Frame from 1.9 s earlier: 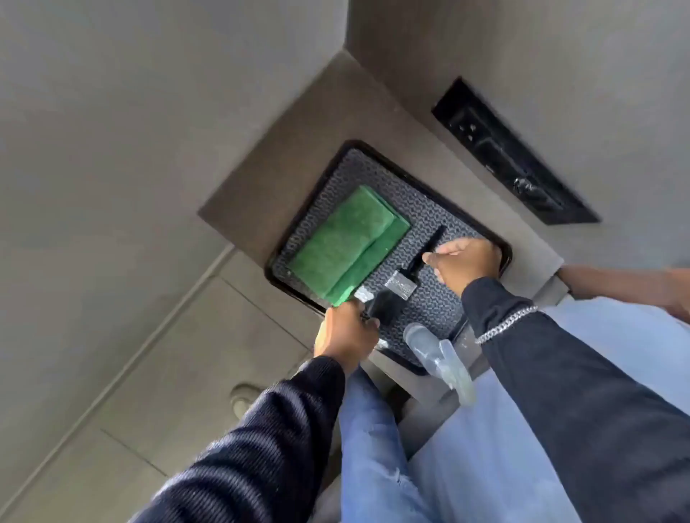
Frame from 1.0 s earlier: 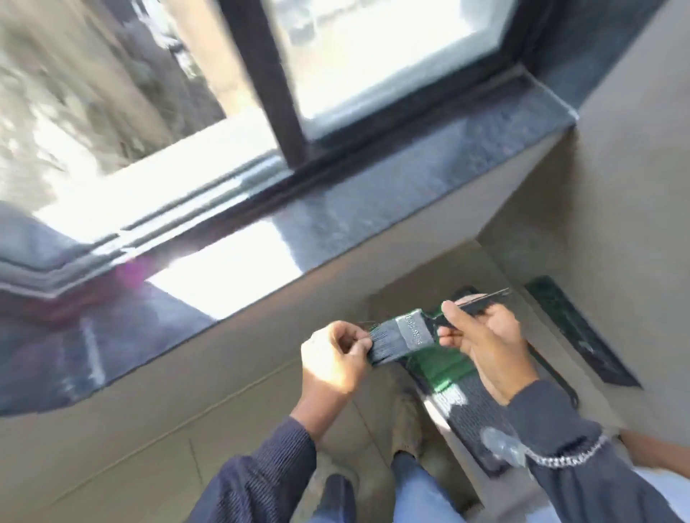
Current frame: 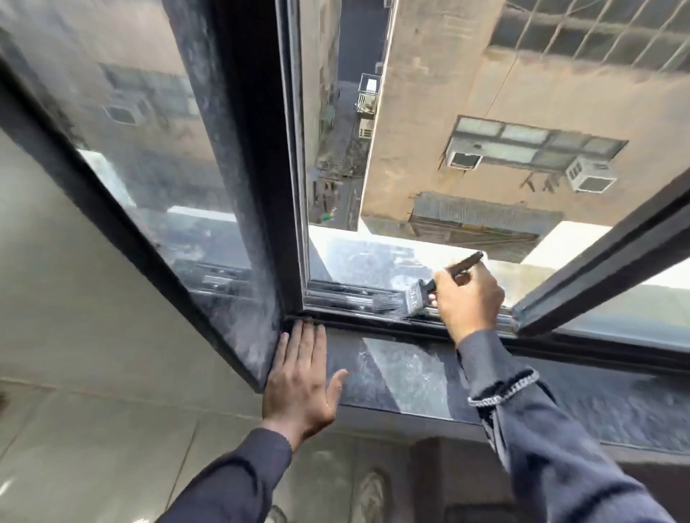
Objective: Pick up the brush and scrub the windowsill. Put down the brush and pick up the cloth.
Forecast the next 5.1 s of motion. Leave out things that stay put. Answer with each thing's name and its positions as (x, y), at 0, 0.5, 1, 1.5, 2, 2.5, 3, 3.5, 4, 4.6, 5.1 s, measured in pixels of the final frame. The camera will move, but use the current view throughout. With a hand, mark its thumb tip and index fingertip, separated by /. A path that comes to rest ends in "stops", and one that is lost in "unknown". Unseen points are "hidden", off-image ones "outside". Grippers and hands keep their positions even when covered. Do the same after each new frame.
black paintbrush with metal band: (419, 295) (477, 277) (453, 293) (359, 269) (516, 281) (412, 293) (470, 334) (535, 515) outside outside (548, 361)
left hand: (340, 370)/(316, 334) (340, 370)/(316, 334) (340, 370)/(315, 334) (341, 370)/(317, 332) (341, 370)/(316, 332) (346, 372)/(317, 330) (381, 348)/(384, 360) outside outside outside (591, 419)/(588, 401)
right hand: (444, 270)/(445, 274) (481, 266)/(478, 270) (462, 277)/(460, 279) (379, 266)/(377, 268) (512, 279)/(509, 283) (423, 292)/(422, 298) (534, 365)/(540, 377) outside outside outside (676, 422)/(677, 419)

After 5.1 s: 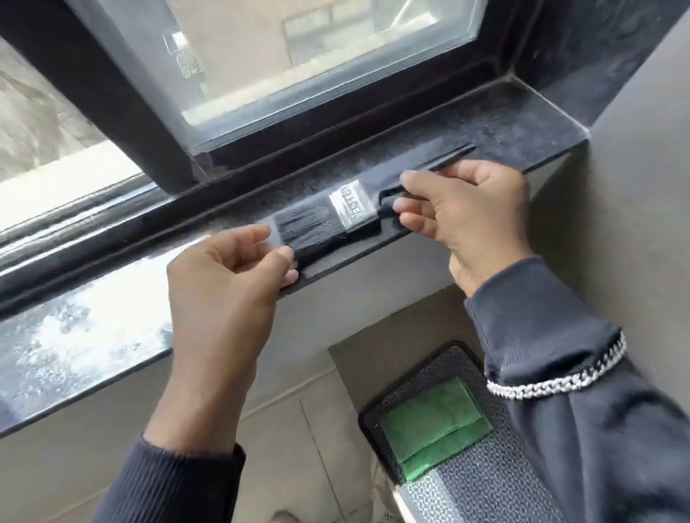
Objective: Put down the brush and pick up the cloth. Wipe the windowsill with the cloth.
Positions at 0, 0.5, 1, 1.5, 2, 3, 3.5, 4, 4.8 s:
folded green cloth: (434, 427) (434, 427) (425, 409) (51, 344) outside outside (105, 207) (2, 383) (148, 329)
left hand: (289, 244)/(278, 223) (408, 432)/(404, 415) (386, 436)/(382, 432) outside outside outside outside outside outside
right hand: (401, 174)/(420, 172) (468, 396)/(476, 392) (456, 421)/(457, 418) (161, 316)/(146, 282) outside outside (101, 251)/(39, 231) outside (86, 367)/(109, 308)

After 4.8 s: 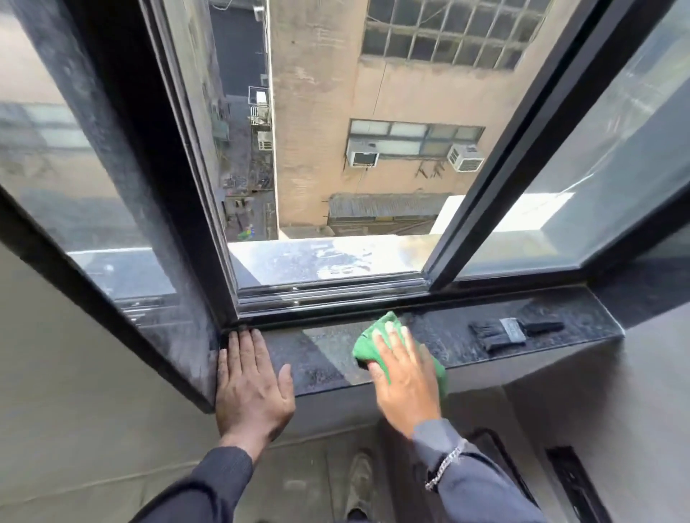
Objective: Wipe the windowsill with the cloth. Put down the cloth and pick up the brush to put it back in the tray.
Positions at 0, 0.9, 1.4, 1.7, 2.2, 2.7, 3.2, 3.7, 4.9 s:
folded green cloth: (395, 356) (399, 355) (323, 364) (321, 374) (265, 377) (268, 394) (280, 372) (355, 362) (488, 490)
left hand: (284, 367)/(251, 338) (284, 368)/(251, 339) (283, 367)/(252, 339) (318, 362)/(300, 320) (297, 378)/(277, 341) (299, 394)/(275, 355) (317, 366)/(290, 331) (353, 348)/(352, 327) (472, 493)/(457, 491)
right hand: (375, 367)/(379, 337) (380, 366)/(383, 345) (301, 340)/(311, 326) (374, 347)/(368, 322) (375, 351)/(373, 325) (375, 352)/(373, 327) (375, 352)/(372, 325) (394, 413)/(409, 398) (507, 480)/(518, 473)

